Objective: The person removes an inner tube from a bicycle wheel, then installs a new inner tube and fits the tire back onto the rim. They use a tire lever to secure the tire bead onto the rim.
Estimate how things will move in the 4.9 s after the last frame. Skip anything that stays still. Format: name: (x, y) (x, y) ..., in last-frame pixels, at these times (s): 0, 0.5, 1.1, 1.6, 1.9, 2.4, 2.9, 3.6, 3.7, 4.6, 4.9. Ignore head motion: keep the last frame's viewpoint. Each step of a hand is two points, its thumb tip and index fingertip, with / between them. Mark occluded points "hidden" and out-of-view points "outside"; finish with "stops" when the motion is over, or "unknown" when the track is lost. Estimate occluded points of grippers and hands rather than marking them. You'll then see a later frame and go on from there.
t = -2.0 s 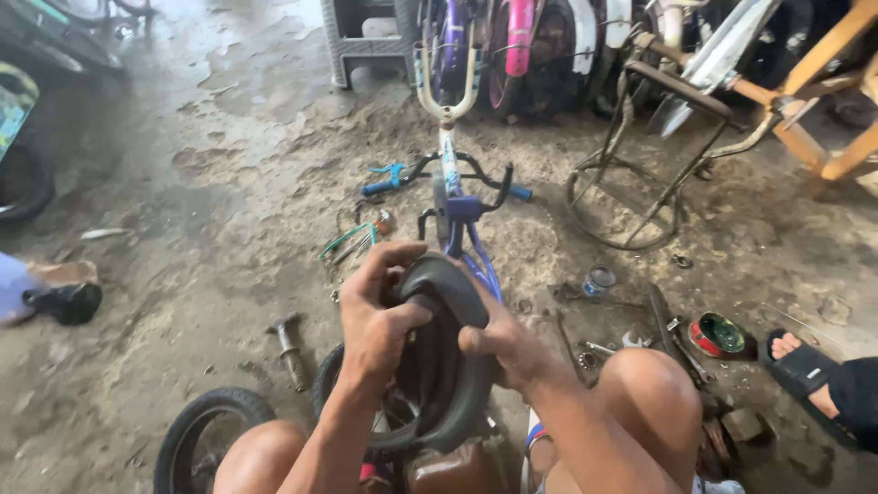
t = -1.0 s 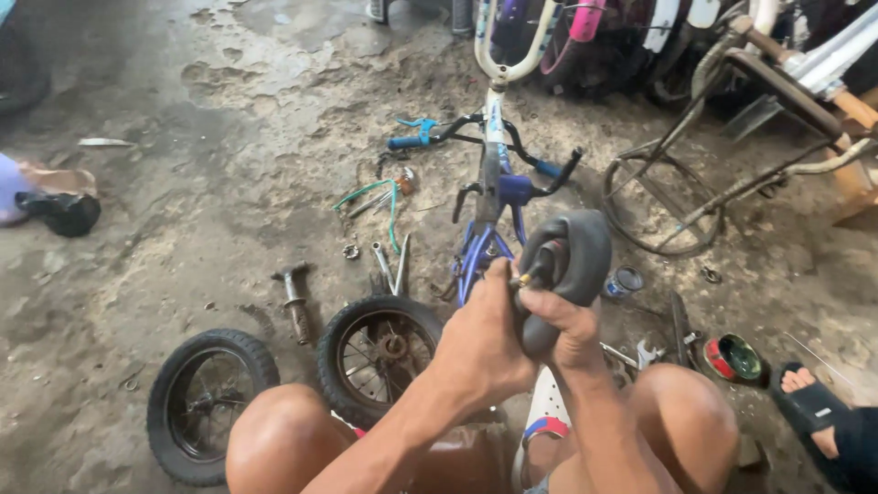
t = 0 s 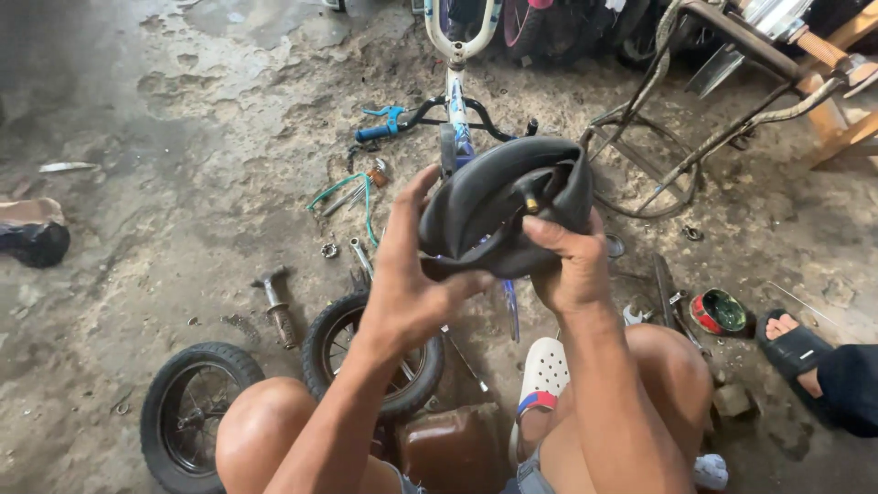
black rubber inner tube: (505, 206) (459, 217) (478, 204) (472, 209) (471, 208) (415, 259) (471, 221) (503, 246) (505, 246) (498, 259) (495, 260)
left hand: (486, 277)/(434, 165) (326, 161)/(325, 163) (352, 157)/(342, 152) (339, 165)/(333, 156) (340, 168)/(334, 159) (353, 198)/(330, 170) (364, 174)/(352, 137) (376, 177)/(393, 197) (374, 176)/(392, 194) (421, 205)/(414, 209) (409, 193)/(403, 210)
right hand: (533, 223)/(537, 182) (553, 185)/(539, 183) (588, 151)/(582, 160) (581, 154)/(573, 163) (576, 155)/(569, 162) (499, 214)/(503, 181) (522, 229)/(499, 219) (617, 162)/(595, 185) (617, 166)/(589, 182) (568, 209)/(558, 200) (565, 206)/(556, 199)

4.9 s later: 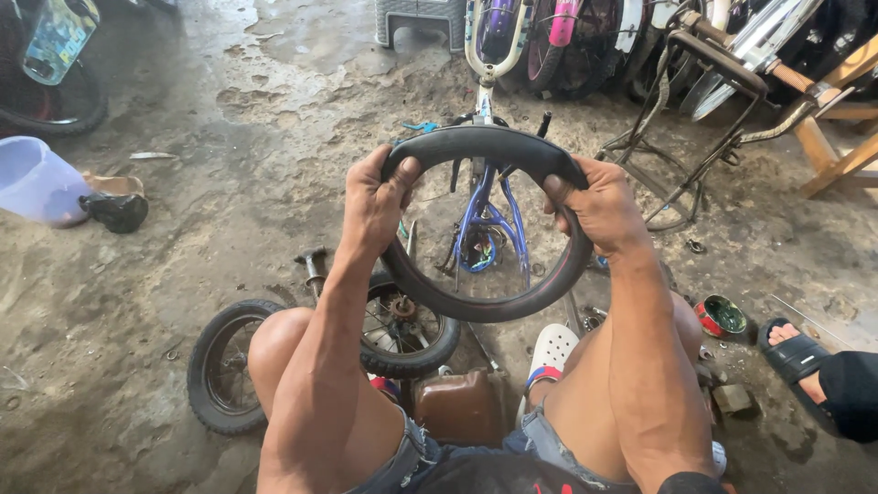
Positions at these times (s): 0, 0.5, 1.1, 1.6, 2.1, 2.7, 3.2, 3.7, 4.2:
black rubber inner tube: (486, 222) (485, 222) (481, 234) (479, 228) (481, 245) (502, 201) (505, 115) (726, 273) (803, 324)
left hand: (417, 160)/(412, 176) (415, 159)/(415, 172) (444, 184)/(437, 183) (443, 187)/(433, 181) (470, 221)/(456, 183) (439, 194)/(437, 181) (446, 115)/(447, 132) (697, 198)/(673, 228) (760, 267)/(742, 273)
right hand: (546, 179)/(541, 176) (545, 178)/(538, 173) (524, 207)/(522, 187) (517, 215)/(518, 192) (506, 231)/(506, 208) (617, 158)/(614, 154) (602, 392)/(600, 393) (632, 463)/(630, 460) (611, 483)/(610, 482)

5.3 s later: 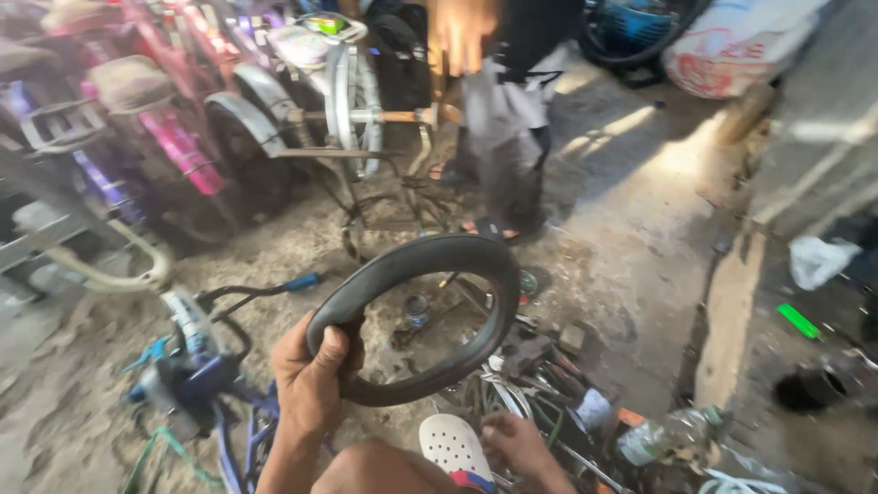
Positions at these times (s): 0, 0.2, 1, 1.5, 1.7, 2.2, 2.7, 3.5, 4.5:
black rubber inner tube: (414, 318) (322, 356) outside outside outside outside outside outside outside
left hand: (336, 331)/(353, 326) (226, 382)/(245, 387) outside outside outside outside outside outside outside
right hand: (488, 432)/(484, 425) (465, 332)/(462, 329) outside (192, 452)/(171, 429) (174, 441)/(143, 419) (189, 447)/(189, 410) (87, 478)/(92, 429) outside outside

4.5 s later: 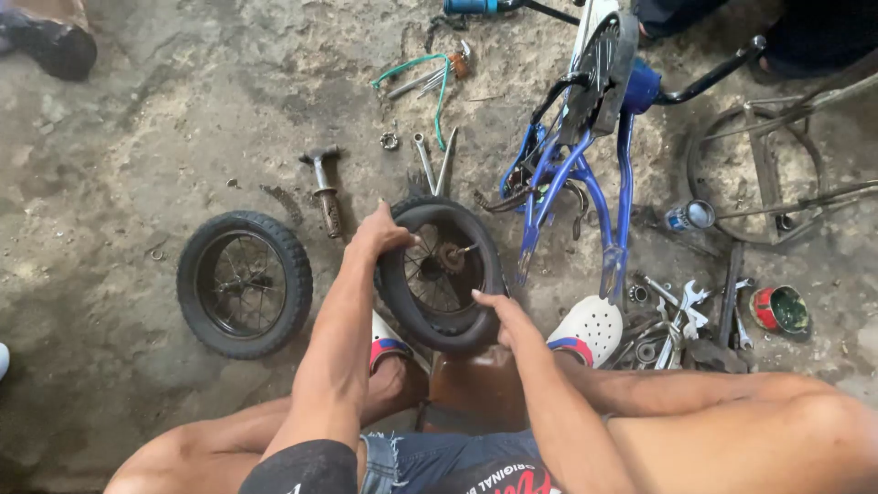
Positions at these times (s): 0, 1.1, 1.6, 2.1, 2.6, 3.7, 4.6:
blue and white child's bicycle frame: (624, 88) (624, 88) (624, 88) (653, 80) (631, 86) (367, 34) (363, 47)
left hand: (417, 240)/(385, 210) (377, 293)/(363, 302) (378, 290)/(357, 302) (583, 178)/(574, 163) (597, 172)/(585, 178) (386, 145)/(390, 153) (374, 132)/(372, 149)
right hand: (475, 292)/(474, 292) (522, 239)/(510, 227) (575, 230)/(550, 230) (616, 214)/(614, 220) (589, 234)/(599, 234) (441, 204)/(456, 196) (429, 202)/(442, 195)

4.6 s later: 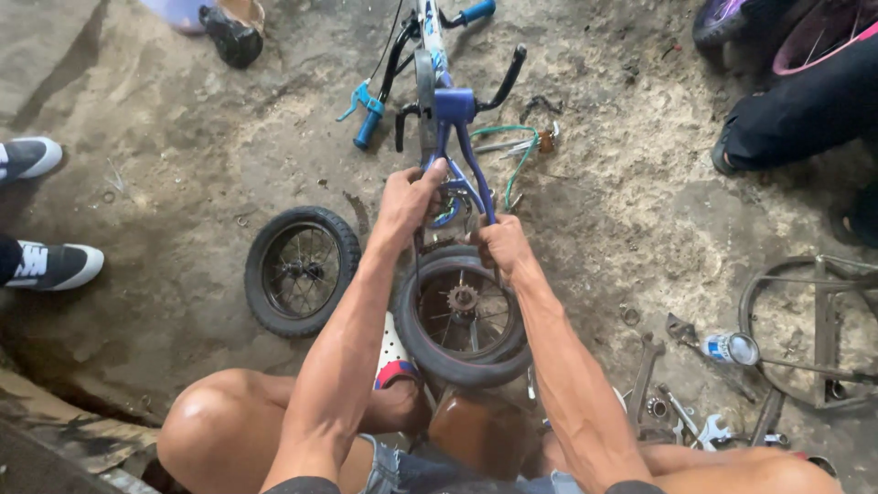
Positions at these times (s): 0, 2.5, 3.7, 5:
black rubber inner tube: (464, 318) (464, 318) (469, 317) (518, 332)
small bicycle wheel with sprocket: (462, 306) (462, 306) (468, 306) (517, 319)
blue and white child's bicycle frame: (450, 106) (471, 78) stops
left hand: (439, 166)/(434, 180) (254, 22)/(254, 25) (423, 321)/(415, 319) (481, 304)/(449, 278)
right hand: (471, 237)/(483, 233) (570, 248)/(581, 247) (519, 302)/(522, 290) (568, 340)/(562, 346)

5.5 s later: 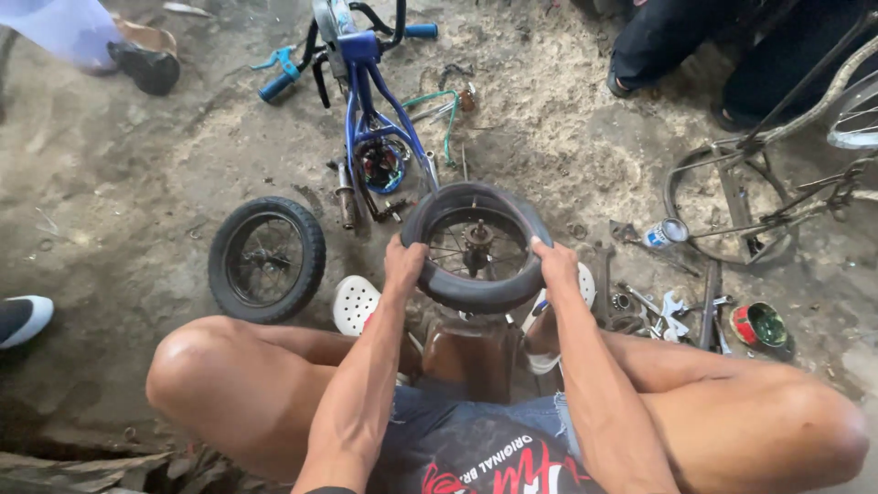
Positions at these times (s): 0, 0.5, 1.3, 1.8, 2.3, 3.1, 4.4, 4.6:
black rubber inner tube: (477, 250) (482, 257) (480, 250) (469, 235) (460, 247) (458, 253) stops
small bicycle wheel with sprocket: (477, 244) (483, 252) (471, 241) (461, 229) (458, 231) (456, 231) (455, 242) (457, 244)
left hand: (421, 250)/(409, 241) (429, 257)/(421, 246) (433, 219)/(426, 217) (435, 192)/(441, 188) (445, 191)/(442, 193) (455, 202)/(457, 200) (441, 224)/(456, 205) (442, 228)/(459, 209)
right hand: (533, 243)/(531, 252) (541, 250)/(541, 259) (491, 216)/(487, 187) (487, 192)/(481, 185) (469, 205)/(471, 192) (478, 204)/(475, 197) (473, 206)/(492, 199) (485, 206)/(493, 206)

